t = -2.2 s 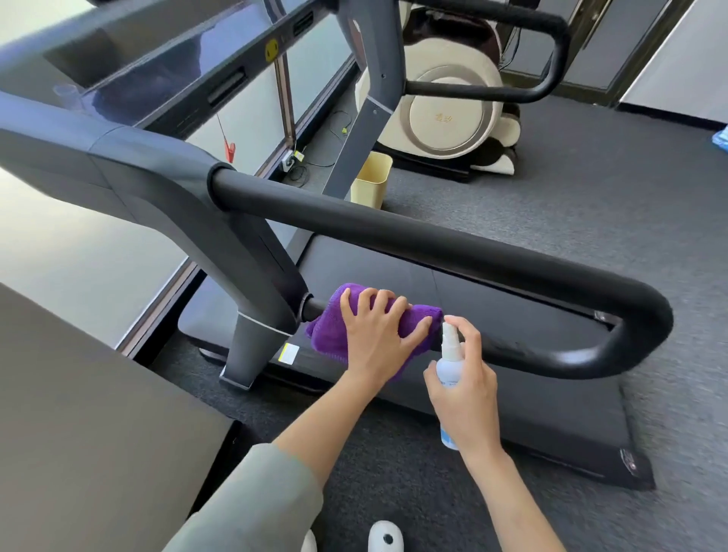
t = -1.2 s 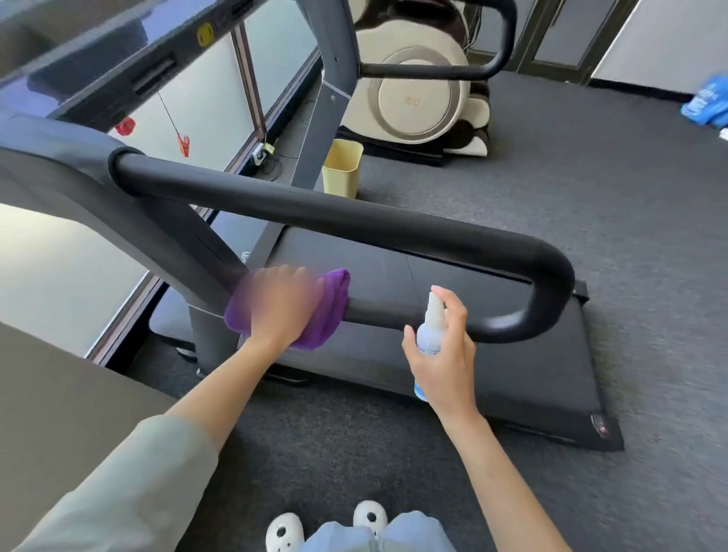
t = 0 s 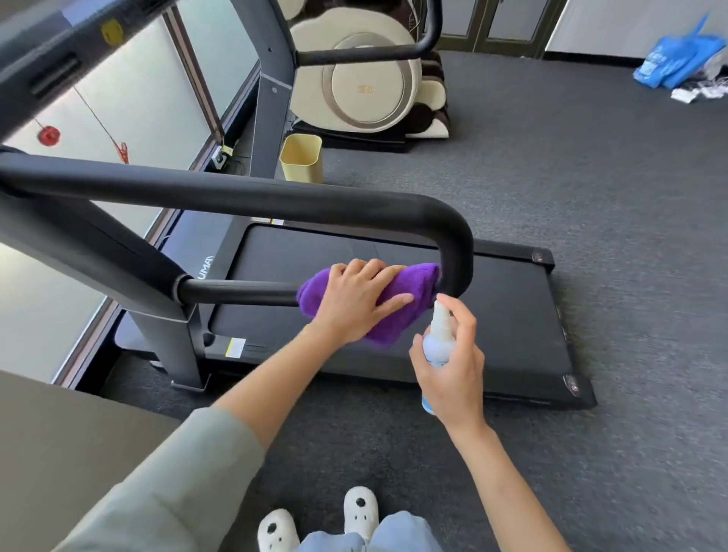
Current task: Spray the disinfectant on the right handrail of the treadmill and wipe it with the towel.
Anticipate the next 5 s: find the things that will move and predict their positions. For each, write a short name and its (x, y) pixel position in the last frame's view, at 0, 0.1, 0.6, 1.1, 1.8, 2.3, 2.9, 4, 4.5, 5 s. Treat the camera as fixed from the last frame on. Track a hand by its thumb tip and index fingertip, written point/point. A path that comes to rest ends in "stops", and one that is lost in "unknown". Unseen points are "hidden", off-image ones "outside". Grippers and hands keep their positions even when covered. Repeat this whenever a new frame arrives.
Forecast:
purple towel: (370, 299) (353, 301) (383, 299) (374, 304) (400, 296) (417, 293) (334, 301) (251, 294) (228, 295) (289, 299)
small spray bottle: (438, 349) (438, 350) (465, 363) (454, 362) (470, 357) (484, 362) (447, 353) (383, 350) (370, 351) (396, 358)
left hand: (408, 295)/(395, 273) (378, 301)/(370, 270) (413, 280)/(396, 284) (431, 313)/(408, 269) (429, 258)/(418, 277) (429, 260)/(416, 270) (347, 288)/(323, 276) (233, 271)/(232, 298) (221, 268)/(218, 282) (276, 271)/(271, 289)
right hand: (417, 337)/(441, 298) (418, 337)/(441, 298) (443, 348)/(471, 310) (432, 346)/(458, 309) (446, 339)/(480, 303) (461, 343)/(495, 308) (423, 338)/(450, 301) (361, 341)/(374, 301) (352, 345)/(358, 303) (373, 349)/(388, 307)

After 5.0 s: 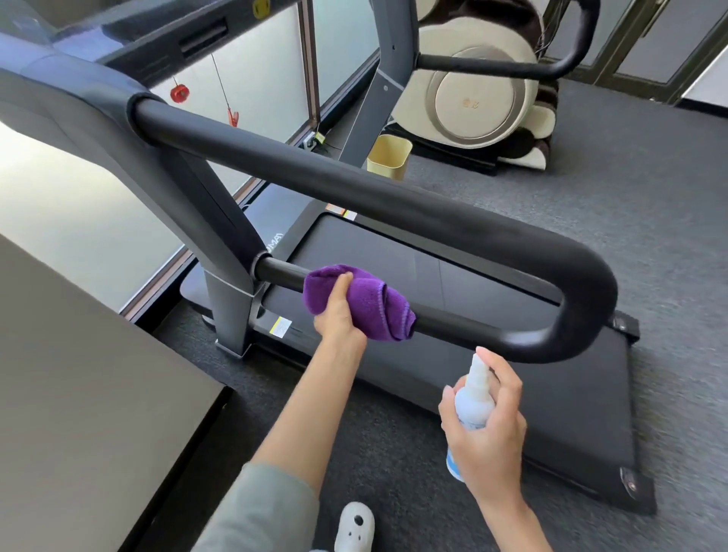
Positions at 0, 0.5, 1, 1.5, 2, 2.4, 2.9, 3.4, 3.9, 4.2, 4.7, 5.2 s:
purple towel: (358, 303) (336, 291) (382, 305) (499, 347) (403, 314) (382, 307) (470, 349) (401, 317) (373, 301) (370, 302) (316, 283) (336, 288)
small spray bottle: (472, 411) (454, 394) (495, 393) (639, 432) (650, 390) (629, 355) (637, 311) (600, 351) (544, 442) (513, 402) (471, 403) (490, 406)
left hand: (355, 271)/(342, 287) (338, 265)/(325, 278) (385, 279)/(366, 297) (523, 319)/(486, 321) (416, 288)/(368, 299) (397, 279)/(366, 291) (467, 313)/(462, 316) (420, 287)/(373, 305) (373, 268)/(346, 291) (363, 269)/(342, 291) (318, 254)/(306, 277) (324, 250)/(315, 285)
right hand: (443, 389)/(479, 351) (426, 374)/(458, 335) (466, 372)/(503, 332) (589, 417)/(634, 374) (605, 378)/(648, 334) (588, 342)/(627, 300) (597, 310)/(627, 265) (556, 350)/(587, 310) (507, 422)/(547, 388) (482, 380)/(511, 342) (445, 380)/(485, 350) (464, 379)/(509, 349)

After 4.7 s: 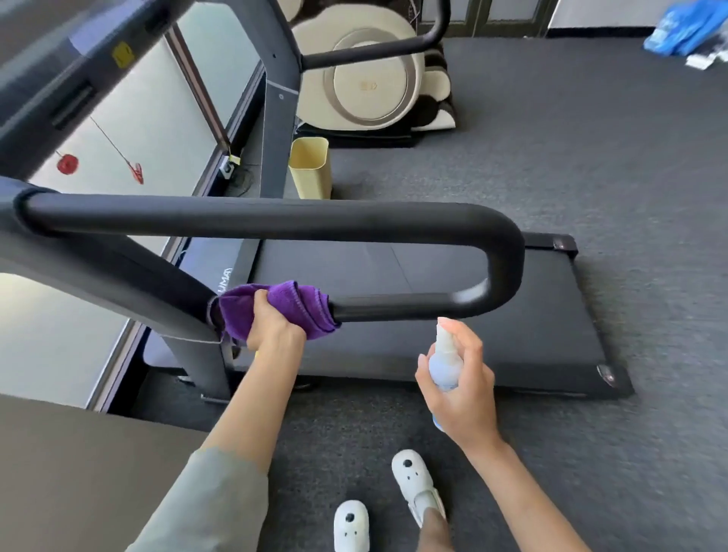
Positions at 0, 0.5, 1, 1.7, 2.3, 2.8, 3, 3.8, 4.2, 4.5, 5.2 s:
purple towel: (276, 311) (296, 309) (317, 312) (442, 307) (465, 311) (485, 303) (497, 292) (514, 274) (511, 257) (500, 222) (412, 240)
small spray bottle: (445, 370) (460, 367) (465, 383) (609, 318) (546, 240) (540, 158) (557, 118) (456, 114) (454, 118) (453, 113) (376, 106)
left hand: (268, 284)/(265, 308) (272, 279)/(276, 313) (305, 287)/(300, 311) (443, 277)/(425, 294) (456, 287)/(468, 287) (482, 293)/(482, 293) (493, 286)/(479, 288) (501, 286)/(496, 270) (514, 265)/(502, 274) (485, 188)/(479, 267) (360, 184)/(352, 257)
right hand: (418, 358)/(440, 321) (433, 351)/(459, 312) (439, 365)/(465, 327) (569, 315)/(592, 271) (518, 246)/(524, 203) (524, 172)/(515, 129) (541, 139)/(533, 90) (449, 145)/(434, 89) (452, 148)/(440, 102) (452, 146)/(442, 89) (370, 144)/(340, 72)

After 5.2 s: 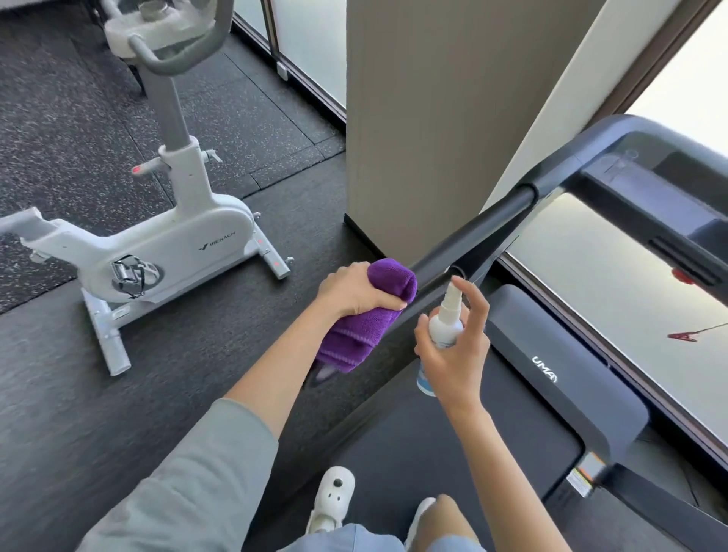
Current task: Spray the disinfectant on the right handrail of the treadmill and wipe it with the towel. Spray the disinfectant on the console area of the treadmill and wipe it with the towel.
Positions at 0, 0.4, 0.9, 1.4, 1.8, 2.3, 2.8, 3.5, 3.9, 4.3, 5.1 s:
purple towel: (364, 315) (410, 282) (357, 321) (399, 286) (329, 346) (435, 259) (468, 236) (337, 344) (337, 342) (390, 295) (448, 254)
small spray bottle: (442, 332) (511, 280) (484, 261) (500, 241) (487, 249) (561, 238) (586, 247) (468, 279) (498, 273) (497, 256) (568, 218)
left hand: (411, 304)/(385, 285) (454, 273)/(421, 254) (402, 309)/(365, 281) (441, 282)/(402, 256) (364, 347)/(328, 314) (475, 256)/(444, 223) (489, 239)/(469, 206) (395, 340)/(338, 291) (396, 305)/(347, 288) (455, 276)/(394, 274) (505, 221)/(455, 222)
right hand: (425, 319)/(451, 284) (487, 271)/(514, 230) (462, 256)/(476, 213) (479, 234)/(497, 193) (463, 242)/(480, 200) (531, 235)/(567, 190) (557, 238)/(594, 194) (446, 270)/(463, 226) (478, 263)/(501, 221) (473, 246)/(497, 202) (545, 212)/(573, 170)

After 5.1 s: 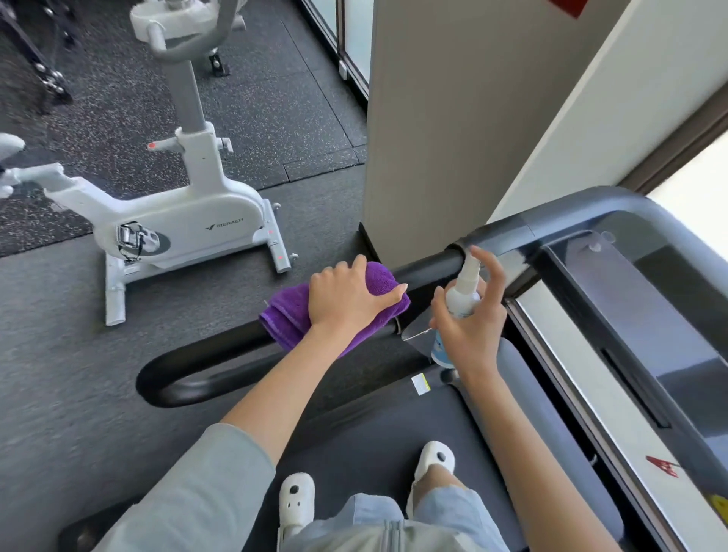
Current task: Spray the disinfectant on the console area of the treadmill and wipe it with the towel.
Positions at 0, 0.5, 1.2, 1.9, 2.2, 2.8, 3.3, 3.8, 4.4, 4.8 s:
purple towel: (336, 307) (421, 274) (447, 263) (448, 261) (448, 261) (466, 255) (469, 255) (469, 254) (523, 235) (481, 250)
small spray bottle: (458, 305) (579, 269) (586, 261) (593, 263) (635, 257) (694, 271) (692, 283) (619, 243) (657, 252) (655, 244)
clear plastic bottle cap: (601, 241) (601, 241) (601, 241) (601, 241) (601, 241) (601, 241) (601, 241) (614, 244) (632, 247) (630, 238)
left hand: (407, 287)/(359, 273) (482, 246)/(440, 233) (513, 248)/(464, 215) (511, 248)/(462, 218) (511, 249)/(463, 219) (531, 239)/(484, 210) (534, 244)/(486, 209) (528, 249)/(485, 207) (592, 220)/(544, 194) (538, 254)/(495, 207)
right hand: (443, 289)/(467, 252) (564, 266)/(583, 219) (569, 258)/(588, 219) (571, 264)/(593, 218) (616, 253)/(641, 211) (678, 267)/(715, 223) (670, 272)/(720, 235) (611, 241)/(632, 203) (629, 244)/(677, 204) (626, 239)/(675, 196)

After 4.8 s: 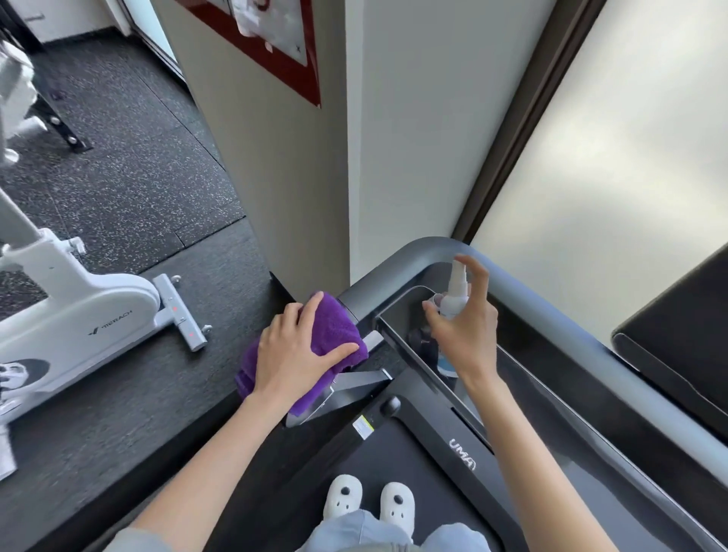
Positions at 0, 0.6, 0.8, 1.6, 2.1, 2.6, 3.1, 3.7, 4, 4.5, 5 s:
purple towel: (304, 352) (369, 297) (334, 324) (388, 285) (407, 274) (427, 319) (428, 323) (430, 323) (416, 348) (438, 345) (452, 312)
small spray bottle: (453, 307) (488, 330) (486, 327) (520, 335) (539, 344) (540, 343) (553, 356) (549, 346) (552, 351) (549, 355) (564, 354)
clear plastic bottle cap: (436, 302) (470, 319) (468, 314) (502, 321) (519, 330) (521, 328) (533, 340) (528, 332) (530, 337) (529, 340) (544, 338)
left hand: (355, 344)/(316, 294) (426, 294)/(380, 243) (386, 334)/(338, 280) (433, 278)/(399, 235) (445, 258)/(430, 236) (469, 338)/(455, 308) (473, 324)/(438, 290) (476, 318)/(443, 278) (452, 340)/(423, 313) (493, 345)/(442, 308) (496, 308)/(461, 276)
right hand: (431, 304)/(453, 260) (462, 318)/(497, 277) (460, 313)/(494, 271) (492, 319)/(535, 281) (511, 327)/(558, 290) (511, 325)/(559, 288) (521, 337)/(573, 302) (516, 328)/(565, 290) (517, 333)/(568, 296) (517, 337)/(568, 302) (532, 336)/(584, 301)

